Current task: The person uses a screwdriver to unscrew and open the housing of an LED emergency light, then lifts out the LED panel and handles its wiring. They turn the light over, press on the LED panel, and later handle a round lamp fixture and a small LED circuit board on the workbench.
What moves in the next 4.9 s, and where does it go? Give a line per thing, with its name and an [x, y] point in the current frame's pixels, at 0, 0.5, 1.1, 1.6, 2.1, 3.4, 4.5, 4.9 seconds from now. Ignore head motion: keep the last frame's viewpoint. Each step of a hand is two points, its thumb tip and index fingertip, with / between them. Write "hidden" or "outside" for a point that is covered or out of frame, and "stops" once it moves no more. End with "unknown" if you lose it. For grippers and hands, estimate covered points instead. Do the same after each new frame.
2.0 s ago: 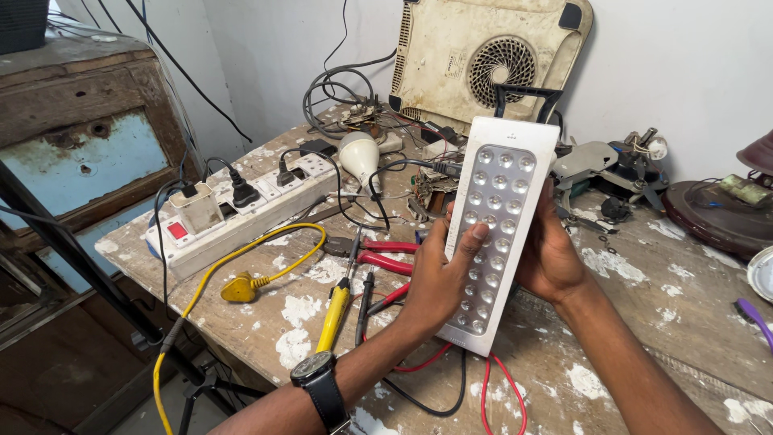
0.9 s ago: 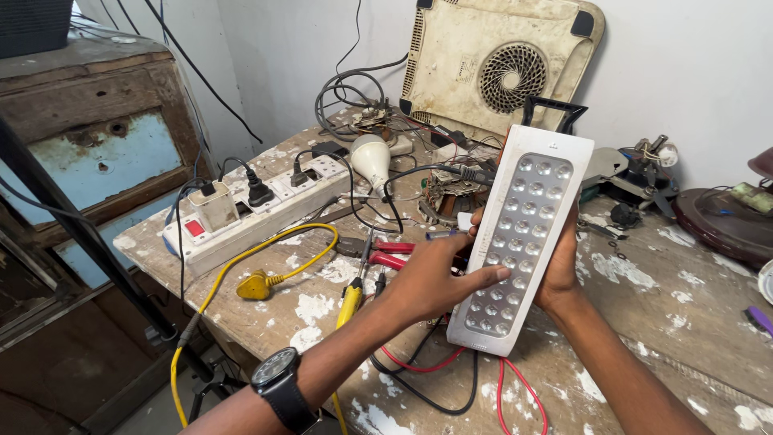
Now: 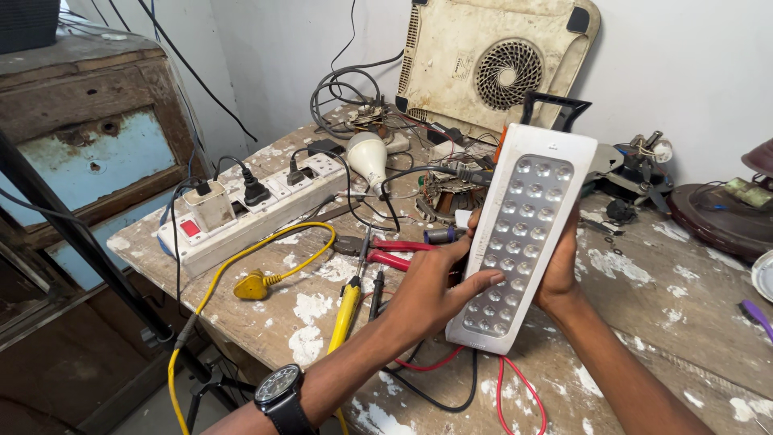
white LED emergency light: [521, 237] [523, 236] [512, 236] [515, 237] [510, 237] [498, 236] stops
black power cord: [405, 172] [405, 172] [391, 229] [393, 229] [391, 227] [348, 181] stops
left hand: [498, 276]/[486, 254] [460, 189]/[455, 162] [455, 178]/[451, 172] [467, 178]/[465, 178] [459, 179]/[458, 172] [451, 204]/[456, 169] [455, 239]/[451, 169] [495, 212]/[480, 82]
right hand: [578, 197]/[493, 195] [587, 195]/[496, 195] [517, 216]/[518, 187] [513, 218]/[533, 185] [503, 219]/[521, 183] [487, 215]/[507, 175] [493, 220]/[548, 175] [489, 221]/[518, 185]

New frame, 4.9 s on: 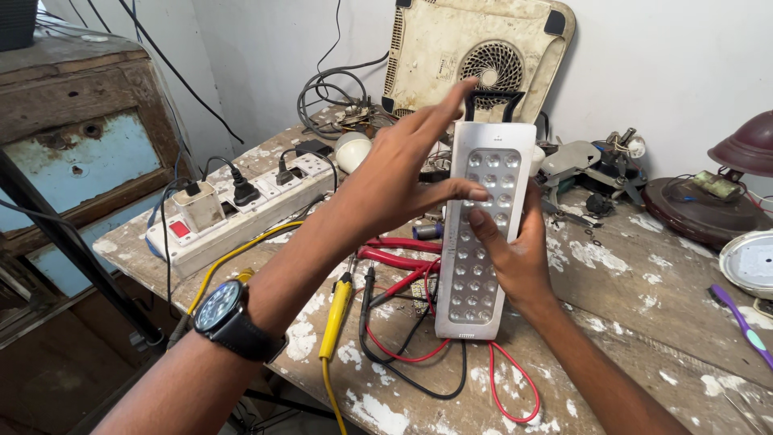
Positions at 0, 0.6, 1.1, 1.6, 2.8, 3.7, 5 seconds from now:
left hand: [479, 206]/[461, 82] [450, 227]/[476, 122] [440, 216]/[500, 85] [437, 215]/[494, 85] [447, 219]/[505, 87] [445, 217]/[502, 89] [426, 202]/[426, 181]
right hand: [474, 216]/[501, 181] [529, 197]/[483, 194] [531, 190]/[480, 185] [529, 187]/[476, 183] [545, 181]/[465, 180] [538, 196]/[471, 188] [550, 205]/[460, 201]

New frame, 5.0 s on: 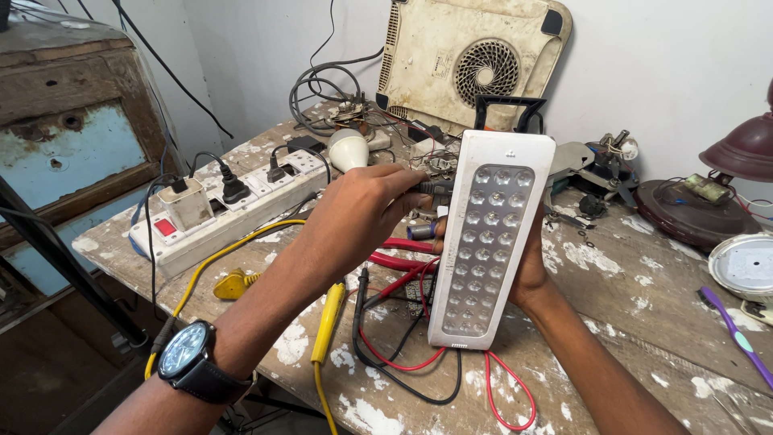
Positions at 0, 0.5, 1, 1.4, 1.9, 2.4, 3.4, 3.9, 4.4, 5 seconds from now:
white LED emergency light: [488, 239] [490, 243] [496, 245] [478, 240] [478, 236] [480, 239] [535, 228] [561, 267] [568, 285] [559, 284]
yellow soldering iron: [329, 314] [329, 314] [329, 314] [329, 314] [336, 320] [339, 323] [296, 280] [314, 268] [302, 292] [302, 292]
black power cord: [327, 173] [373, 232] stops
left hand: [422, 202]/[422, 181] [450, 116]/[476, 80] [552, 38]/[569, 125] [480, 25]/[507, 106] [420, 285]/[380, 297] [342, 366]/[322, 352] [289, 304]/[270, 293] [353, 276]/[342, 270] [504, 199]/[546, 207] [497, 197]/[526, 220]
right hand: [546, 207]/[455, 200] [547, 211]/[449, 208] [533, 205]/[450, 223] [537, 193]/[466, 200] [510, 193]/[471, 197] [517, 179]/[457, 202] [520, 163]/[497, 204] [532, 204]/[520, 248] [536, 216]/[517, 248] [523, 232]/[504, 239]

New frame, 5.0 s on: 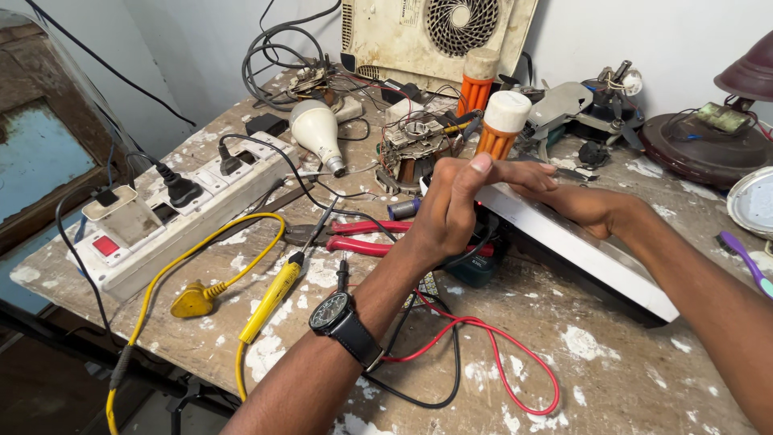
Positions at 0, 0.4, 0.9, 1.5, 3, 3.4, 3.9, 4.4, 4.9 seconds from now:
white LED emergency light: [563, 245] [566, 240] [565, 241] [564, 246] [432, 167] [429, 173] [438, 174] [466, 193] [476, 190]
left hand: [483, 158]/[520, 180] [469, 163]/[514, 184] [472, 160]/[500, 171] [501, 180]/[498, 175] [319, 177]/[312, 153] [355, 209]/[321, 178] [345, 216]/[347, 130] [360, 224]/[368, 157] [360, 224]/[389, 162]
right hand: [519, 190]/[499, 199] [518, 187]/[508, 187] [521, 189]/[518, 192] [526, 197]/[524, 195] [450, 206]/[417, 133] [446, 208]/[417, 142] [459, 216]/[421, 131] [472, 229]/[463, 178] [491, 205]/[467, 199]

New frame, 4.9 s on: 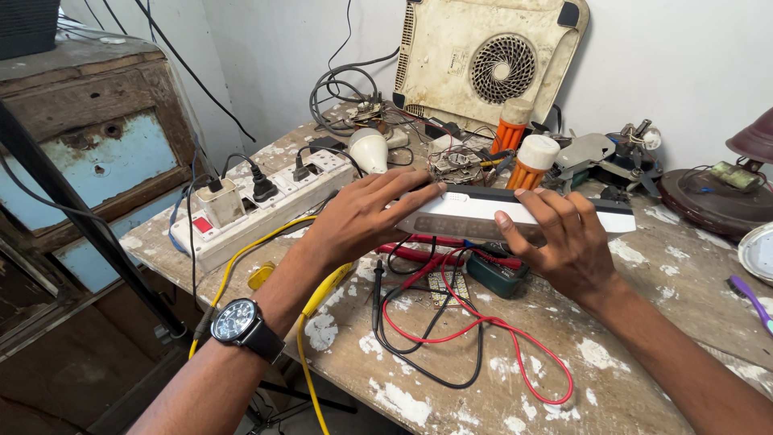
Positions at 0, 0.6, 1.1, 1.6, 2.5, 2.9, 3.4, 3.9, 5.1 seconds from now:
white LED emergency light: [508, 213] [516, 213] [508, 210] [484, 202] [478, 216] [481, 213] [492, 221] [484, 223] [428, 168]
left hand: [406, 233]/[440, 182] [409, 217]/[431, 174] [406, 234]/[416, 169] [406, 210]/[395, 163] [400, 224]/[394, 200] [400, 213]/[389, 191] [366, 126]/[425, 174] [391, 136]/[431, 166] [384, 189]/[352, 160]
right hand: [519, 229]/[500, 220] [524, 227]/[506, 222] [510, 245]/[497, 201] [497, 233]/[479, 175] [487, 230]/[468, 203] [488, 226]/[471, 202] [509, 220]/[484, 202] [498, 226]/[476, 202] [477, 209]/[491, 148]

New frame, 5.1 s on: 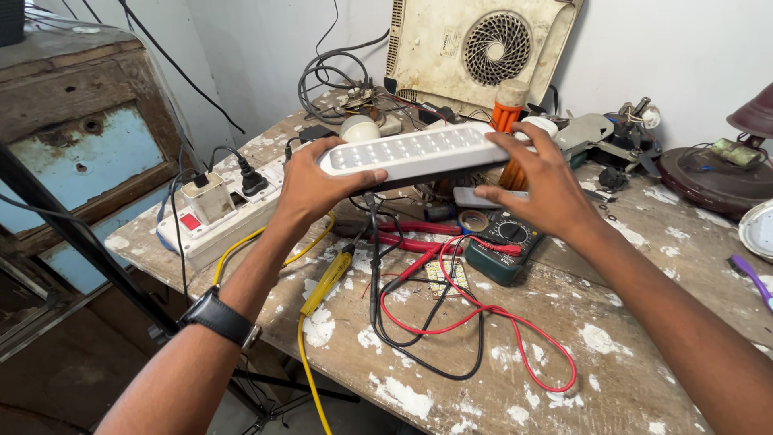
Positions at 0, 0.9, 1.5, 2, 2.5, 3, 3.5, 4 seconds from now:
white LED emergency light: [423, 155] [374, 160] [388, 165] [395, 163] stops
black power cord: [386, 247] [386, 247] [386, 247] [386, 247] [386, 247] [386, 247] [426, 229] [425, 231]
left hand: [378, 178]/[343, 148] [390, 178]/[326, 166] [400, 182]/[347, 172] [396, 201]/[359, 178] [390, 205]/[354, 187] [390, 160]/[413, 177] [407, 219]/[422, 195] [409, 218]/[422, 195]
right hand: [474, 195]/[487, 131] [437, 177]/[417, 167] [450, 180]/[427, 169] [454, 208]/[437, 184] [452, 219]/[442, 202] [450, 204]/[439, 193] [449, 197]/[442, 185] [447, 206]/[440, 192]

